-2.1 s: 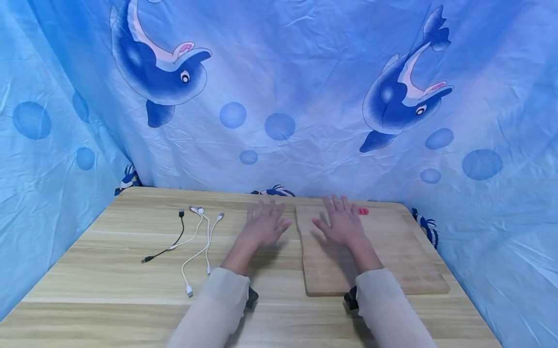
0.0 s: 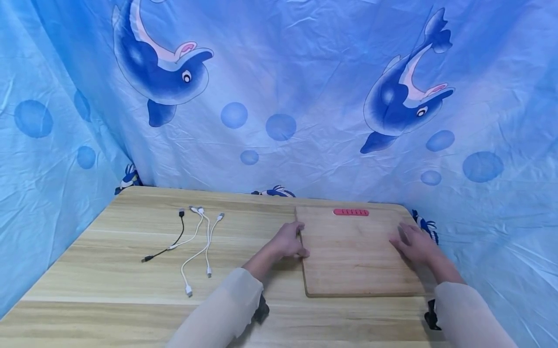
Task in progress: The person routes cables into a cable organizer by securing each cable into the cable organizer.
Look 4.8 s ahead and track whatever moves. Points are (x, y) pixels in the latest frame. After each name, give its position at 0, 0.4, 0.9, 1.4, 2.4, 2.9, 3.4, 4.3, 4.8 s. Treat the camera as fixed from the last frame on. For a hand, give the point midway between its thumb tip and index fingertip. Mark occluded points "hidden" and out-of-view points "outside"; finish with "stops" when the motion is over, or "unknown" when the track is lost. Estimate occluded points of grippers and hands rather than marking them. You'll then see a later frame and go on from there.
wooden board with red cable organizer: (365, 249) (365, 249) (366, 249) (366, 250) (349, 249) (337, 249) (322, 248) (303, 247) (296, 248)
left hand: (302, 241) (301, 242) (301, 242) (301, 242) (284, 242) (273, 240) (257, 240) (239, 239) (232, 240)
right hand: (393, 232) (389, 235) (388, 236) (388, 236) (374, 238) (364, 240) (352, 243) (336, 244) (330, 244)

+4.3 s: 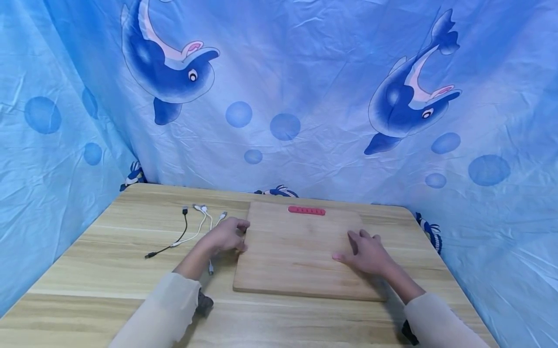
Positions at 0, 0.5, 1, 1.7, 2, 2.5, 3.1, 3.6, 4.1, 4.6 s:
wooden board with red cable organizer: (305, 247) (298, 248) (292, 247) stops
left hand: (242, 238) (235, 239) (228, 239) (228, 238) (228, 239) (227, 235) (209, 229) (195, 240) (197, 253) (203, 265)
right hand: (339, 245) (332, 245) (326, 244) (326, 244) (326, 244) (322, 244) (292, 237) (266, 226) (240, 221) (233, 219)

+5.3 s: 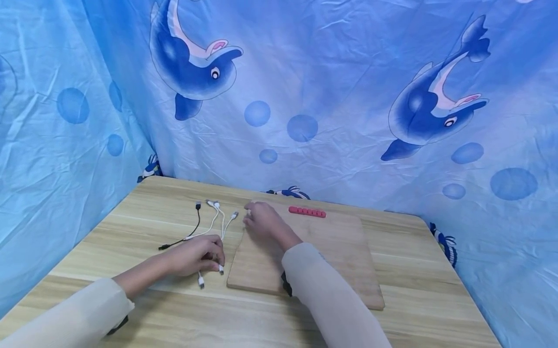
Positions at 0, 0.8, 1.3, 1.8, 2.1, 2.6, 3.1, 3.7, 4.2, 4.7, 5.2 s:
short white cable: (223, 238) (221, 239) (221, 240) (220, 240) (221, 239) (232, 233) (257, 231) (275, 222) (284, 228) (303, 231) (316, 233)
left hand: (215, 271) (212, 274) (211, 275) (211, 275) (212, 271) (223, 268) (245, 267) (257, 248) (265, 248) (285, 254) (300, 257)
right hand: (238, 214) (228, 218) (228, 224) (227, 222) (228, 215) (242, 204) (263, 201) (282, 198) (292, 200) (306, 204) (317, 207)

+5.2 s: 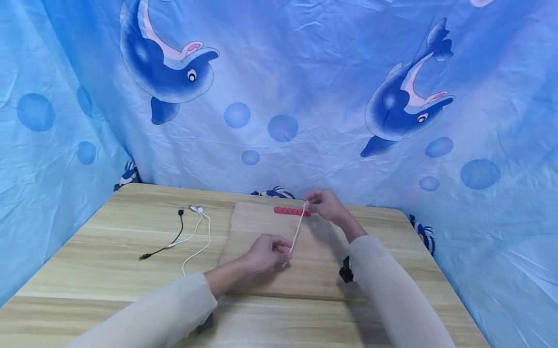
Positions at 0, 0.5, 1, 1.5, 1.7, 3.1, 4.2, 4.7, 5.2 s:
short white cable: (297, 231) (307, 231) stops
left hand: (285, 256) (301, 254) (304, 251) (302, 250) (302, 249) (300, 250) (309, 255) (296, 258) (256, 248)

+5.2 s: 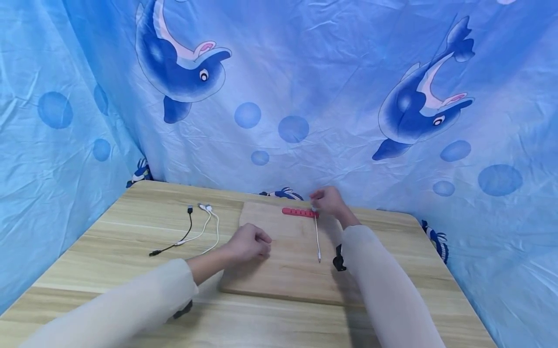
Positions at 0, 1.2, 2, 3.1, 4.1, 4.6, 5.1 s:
long white cable: (211, 248) (212, 248) (211, 248) (221, 250) (215, 245) (218, 240) (232, 236)
left hand: (264, 249) (188, 264) (188, 265) (185, 270) (184, 276) (191, 275) (208, 271)
right hand: (307, 201) (268, 197) (234, 205) (211, 219) (221, 204) (226, 198) (242, 188)

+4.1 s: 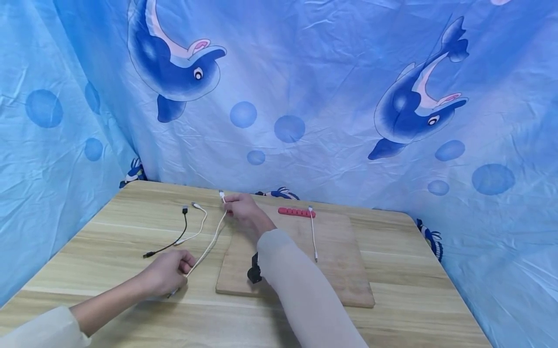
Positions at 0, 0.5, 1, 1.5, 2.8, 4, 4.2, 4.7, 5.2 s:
long white cable: (210, 246) (213, 241) (228, 236) (246, 234) (286, 241) (304, 246) stops
left hand: (179, 277) (185, 276) (204, 272) (221, 276) (264, 284) (289, 285) (293, 284) (296, 280) (298, 285)
right hand: (216, 204) (222, 198) (238, 188) (258, 185) (296, 194) (306, 205) stops

